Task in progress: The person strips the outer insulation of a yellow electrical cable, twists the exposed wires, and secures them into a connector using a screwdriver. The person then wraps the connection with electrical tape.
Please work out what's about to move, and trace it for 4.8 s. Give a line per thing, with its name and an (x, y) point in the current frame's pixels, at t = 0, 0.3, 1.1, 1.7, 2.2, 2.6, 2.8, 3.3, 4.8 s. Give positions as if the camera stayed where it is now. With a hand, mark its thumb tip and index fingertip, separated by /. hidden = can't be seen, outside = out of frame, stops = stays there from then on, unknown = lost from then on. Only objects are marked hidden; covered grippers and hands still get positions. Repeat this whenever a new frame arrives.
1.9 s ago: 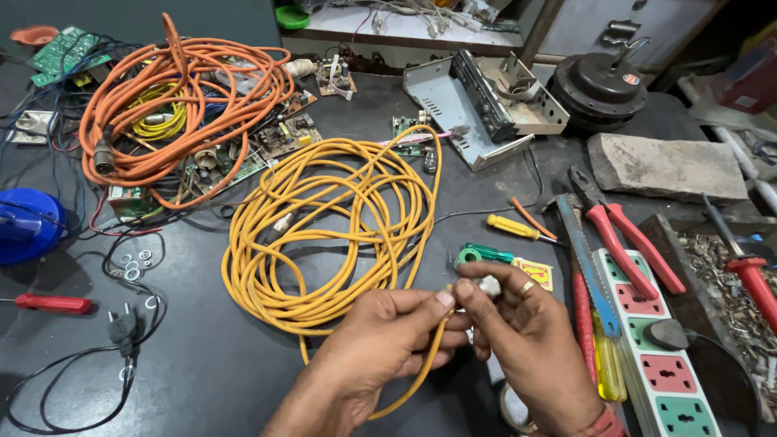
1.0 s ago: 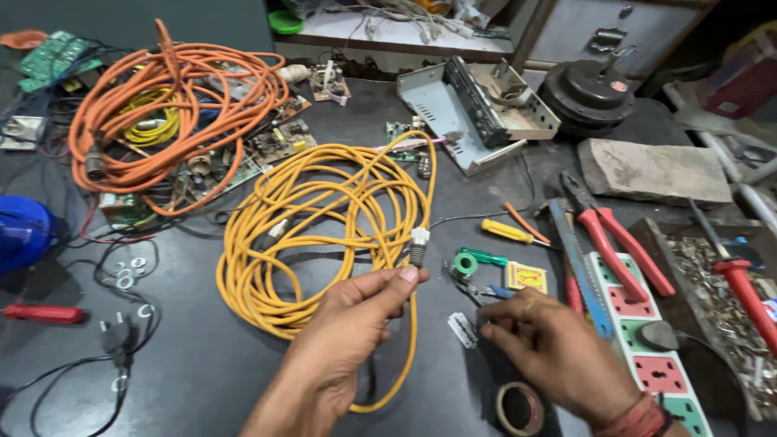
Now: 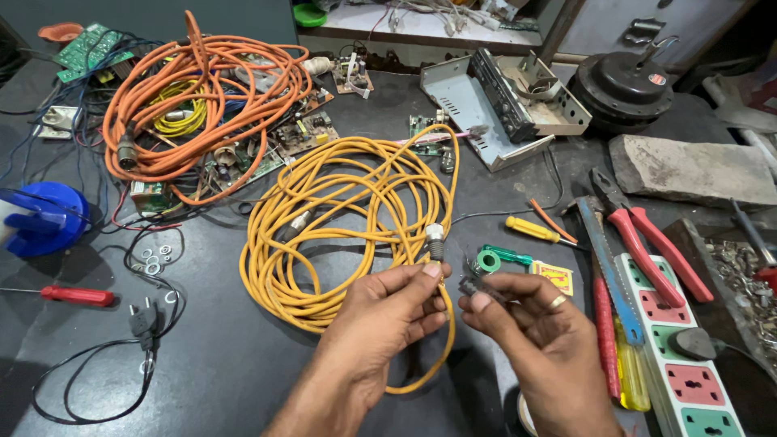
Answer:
razor blade: (476, 286) (467, 291) (464, 292) (463, 292) (462, 293) (461, 295) (461, 296) (461, 301) (471, 291)
left hand: (431, 268)/(452, 277) (438, 272)/(459, 281) (441, 271)/(464, 283) (443, 273)/(464, 282) (443, 274)/(463, 283) (443, 273)/(463, 282) (442, 271)/(462, 281) (440, 270)/(461, 278) (450, 272)/(465, 285)
right hand: (487, 309)/(489, 285) (477, 311)/(477, 291) (474, 311)/(474, 291) (473, 310)/(474, 292) (472, 313)/(471, 294) (472, 314)/(471, 293) (471, 314)/(470, 295) (471, 322)/(471, 297) (481, 313)/(486, 294)

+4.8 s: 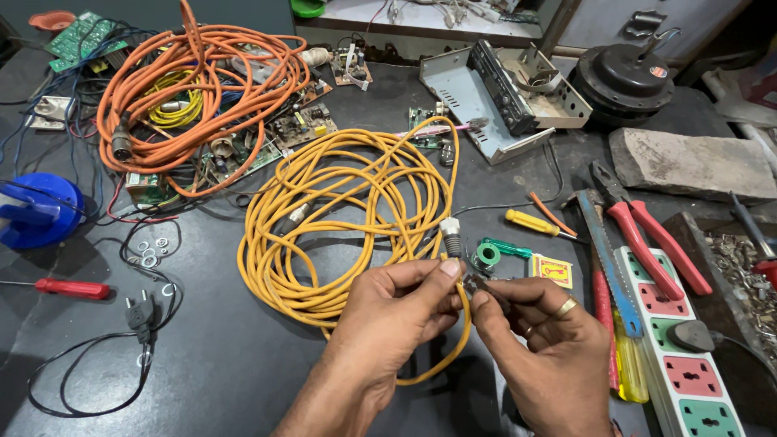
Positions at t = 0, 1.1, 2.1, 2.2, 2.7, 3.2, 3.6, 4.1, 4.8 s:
razor blade: (474, 284) (471, 294) hidden hidden hidden (477, 316) stops
left hand: (452, 265)/(467, 279) (454, 262)/(467, 272) (461, 275)/(471, 297) (459, 276)/(470, 297) (465, 279)/(472, 302) (450, 271)/(467, 290) (446, 272)/(466, 290) (447, 273)/(464, 294) (437, 271)/(452, 294)
right hand: (483, 306)/(489, 287) (481, 317)/(482, 296) (515, 275)/(490, 270) (514, 281)/(496, 272) (506, 279)/(493, 270) (495, 285)/(484, 278) (488, 293)/(470, 283) (482, 294)/(472, 289) (485, 304)/(471, 298)

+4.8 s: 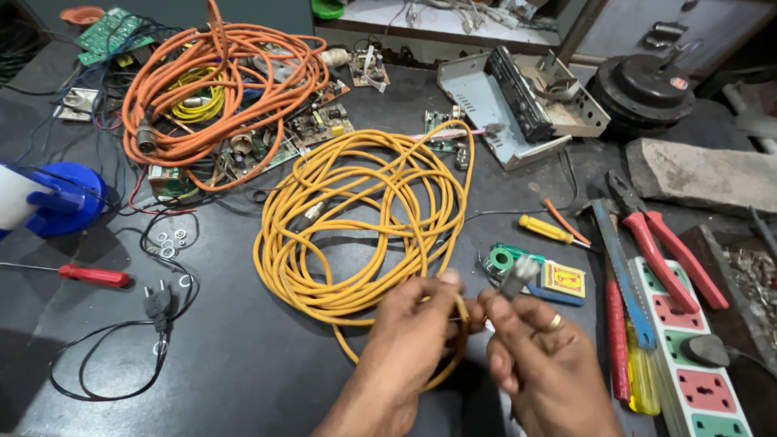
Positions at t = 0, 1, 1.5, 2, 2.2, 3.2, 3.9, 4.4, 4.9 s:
left hand: (453, 275)/(466, 299) (502, 305)/(499, 298) (504, 294)/(505, 305) (492, 290)/(494, 297) (488, 289)/(485, 293) (495, 295)/(483, 288) (499, 303)/(489, 329) (466, 277)/(465, 306) (430, 253)/(441, 278)
right hand: (500, 309)/(485, 303) (562, 275)/(521, 279) (541, 273)/(501, 275) (533, 286)/(518, 269) (532, 308)/(514, 274) (542, 281)/(530, 319) (510, 311)/(488, 275) (627, 272)/(624, 266) (721, 276)/(716, 296)

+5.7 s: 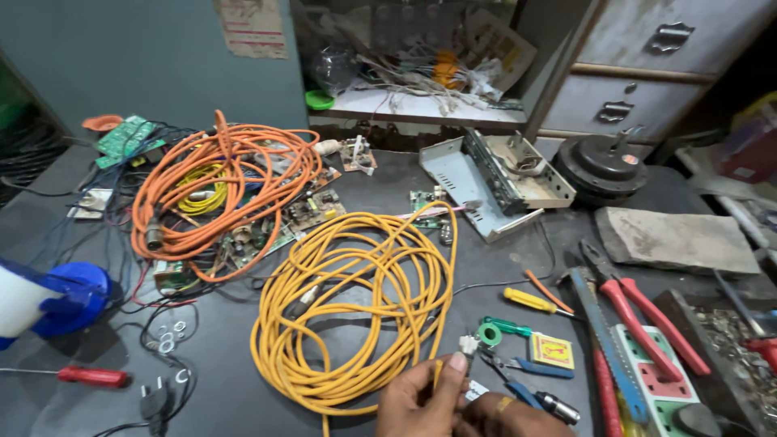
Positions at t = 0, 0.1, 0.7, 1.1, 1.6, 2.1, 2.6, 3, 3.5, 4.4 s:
yellow coiled cable with connector: (353, 312) (355, 311) (353, 314) (358, 319) (356, 323) stops
green-handled screwdriver: (511, 328) (511, 328) (511, 328) (551, 293) (518, 387) (497, 420) (498, 424) (502, 419) (494, 427) (495, 428)
left hand: (459, 363)/(465, 366) (460, 363)/(465, 366) (458, 357)/(463, 363) (439, 346)/(450, 362) (410, 334)/(425, 343) (419, 339)/(433, 345) (429, 343)/(446, 352) (430, 341)/(450, 350) (429, 340)/(448, 348) (423, 339)/(438, 348)
right hand: (476, 426)/(462, 420) (479, 423)/(462, 419) (541, 345)/(543, 318) (548, 319)/(557, 296) (510, 396)/(505, 361) (464, 412)/(464, 374) (471, 410)/(464, 376) (470, 404)/(466, 367) (466, 412)/(457, 374) (473, 416)/(461, 374)

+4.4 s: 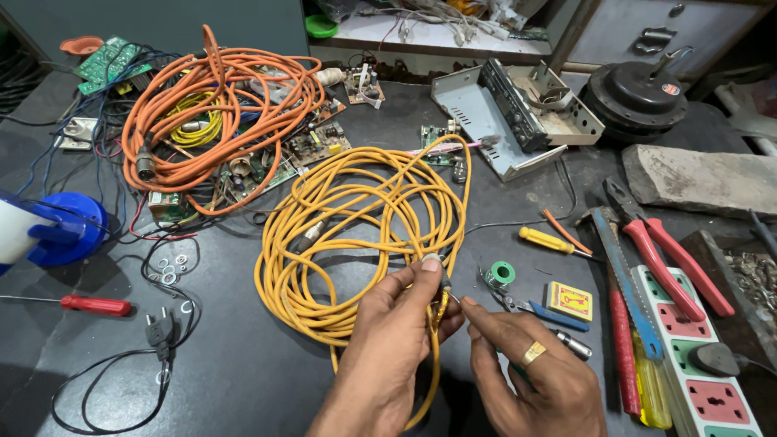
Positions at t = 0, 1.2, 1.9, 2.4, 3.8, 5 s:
green-handled screwdriver: (499, 353) (498, 347) (500, 350) (500, 348) (522, 335) (531, 329)
left hand: (429, 264)/(444, 274) (427, 265)/(440, 272) (432, 266)/(443, 271) (431, 267)/(442, 272) (458, 279)/(460, 264) (468, 277)/(463, 264)
right hand: (477, 341)/(468, 298) (481, 341)/(472, 301) (475, 342)/(466, 301) (481, 343)/(472, 299) (485, 327)/(488, 314) (501, 333)/(503, 324)

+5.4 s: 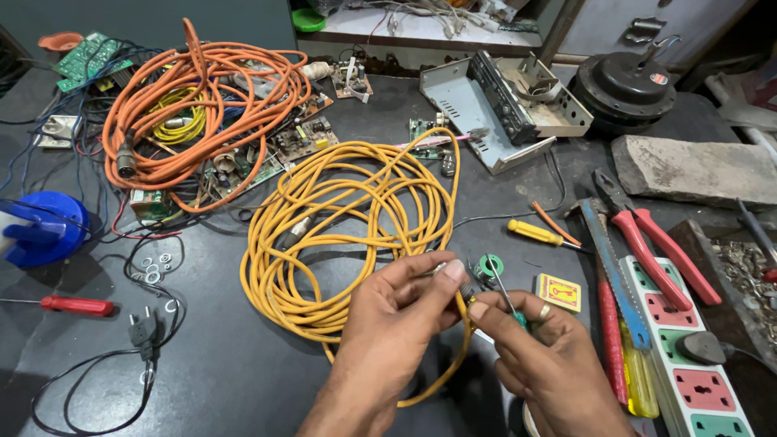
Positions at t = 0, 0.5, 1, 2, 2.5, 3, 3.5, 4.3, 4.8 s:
green-handled screwdriver: (515, 312) (511, 328) (500, 326) (497, 332) (504, 335) (508, 334) (507, 333) (500, 328) (500, 317)
left hand: (454, 274)/(458, 266) (420, 254)/(419, 253) (421, 257)/(420, 256) (438, 268)/(428, 263) (419, 257)/(421, 253) (416, 252)/(434, 239) (422, 256)/(439, 243) (432, 257)/(440, 246) (454, 271)/(463, 253)
right hand: (494, 317)/(484, 316) (485, 327)/(479, 285) (481, 332)/(471, 292) (473, 334)/(460, 299) (471, 327)/(462, 298) (477, 322)/(473, 295) (480, 332)/(470, 303) (467, 325)/(479, 309) (474, 319)/(472, 319)

